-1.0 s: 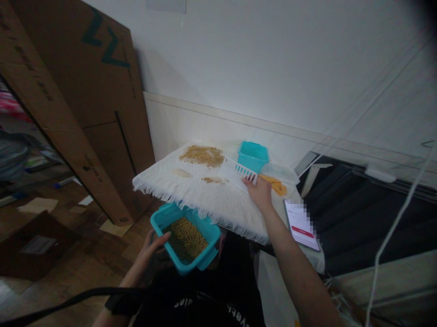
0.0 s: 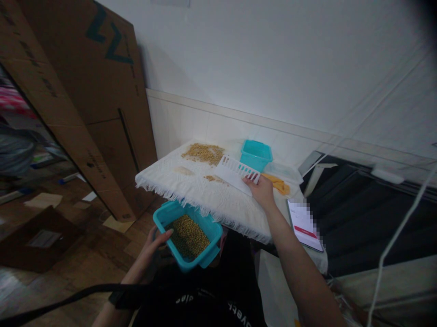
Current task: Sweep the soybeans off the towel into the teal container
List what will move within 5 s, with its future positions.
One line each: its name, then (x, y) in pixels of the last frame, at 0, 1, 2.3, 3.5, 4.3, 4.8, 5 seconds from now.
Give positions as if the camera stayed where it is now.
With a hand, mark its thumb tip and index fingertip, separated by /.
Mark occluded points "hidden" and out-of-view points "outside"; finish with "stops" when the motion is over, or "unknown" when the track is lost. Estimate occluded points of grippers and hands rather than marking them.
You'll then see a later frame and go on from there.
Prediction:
white slotted plastic scraper: (238, 174) (234, 176) (232, 178) (232, 181) stops

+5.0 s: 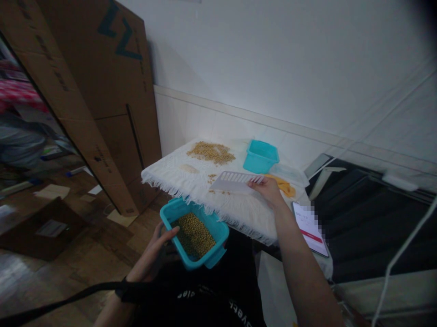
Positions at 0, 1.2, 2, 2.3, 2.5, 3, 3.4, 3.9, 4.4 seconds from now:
white slotted plastic scraper: (237, 183) (237, 191) (253, 205) (245, 205) (236, 206) (232, 206) (222, 219) (237, 199) (231, 191)
right hand: (245, 183)/(247, 182) (245, 192)/(246, 194) (260, 209)/(261, 210) (251, 212)/(253, 212) (244, 214)/(242, 214) (239, 212)/(236, 213) (233, 223)/(228, 221) (243, 206)/(244, 206) (238, 195)/(239, 195)

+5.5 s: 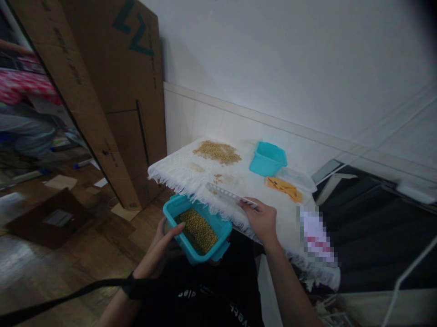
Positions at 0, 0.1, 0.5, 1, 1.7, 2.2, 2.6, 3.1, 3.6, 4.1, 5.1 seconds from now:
teal container with soybeans: (197, 229) (197, 228) (197, 229) (197, 228) (197, 228) (195, 227) (189, 223) stops
white slotted plastic scraper: (232, 197) (229, 201) (234, 195) (238, 184) (238, 187) (233, 184) (227, 192) (233, 189) (232, 174) (228, 173) (225, 176)
right hand: (241, 202)/(238, 201) (240, 206)/(235, 204) (243, 202)/(241, 202) (243, 189)/(244, 193) (244, 192)/(244, 196) (239, 189)/(240, 194) (234, 196)/(233, 197) (240, 196)/(239, 197) (237, 179)/(239, 186) (235, 177)/(238, 185) (232, 182)/(234, 189)

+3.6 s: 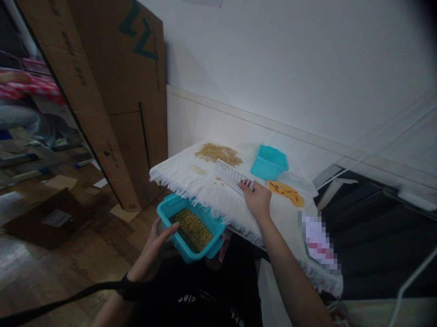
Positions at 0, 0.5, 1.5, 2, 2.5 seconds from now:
white slotted plastic scraper: (234, 177) (230, 176) (227, 179) (227, 182) (221, 193)
right hand: (239, 182)/(241, 189) (237, 181)/(240, 188) (234, 185)/(236, 192) (235, 187)/(235, 191) (229, 198)/(228, 198)

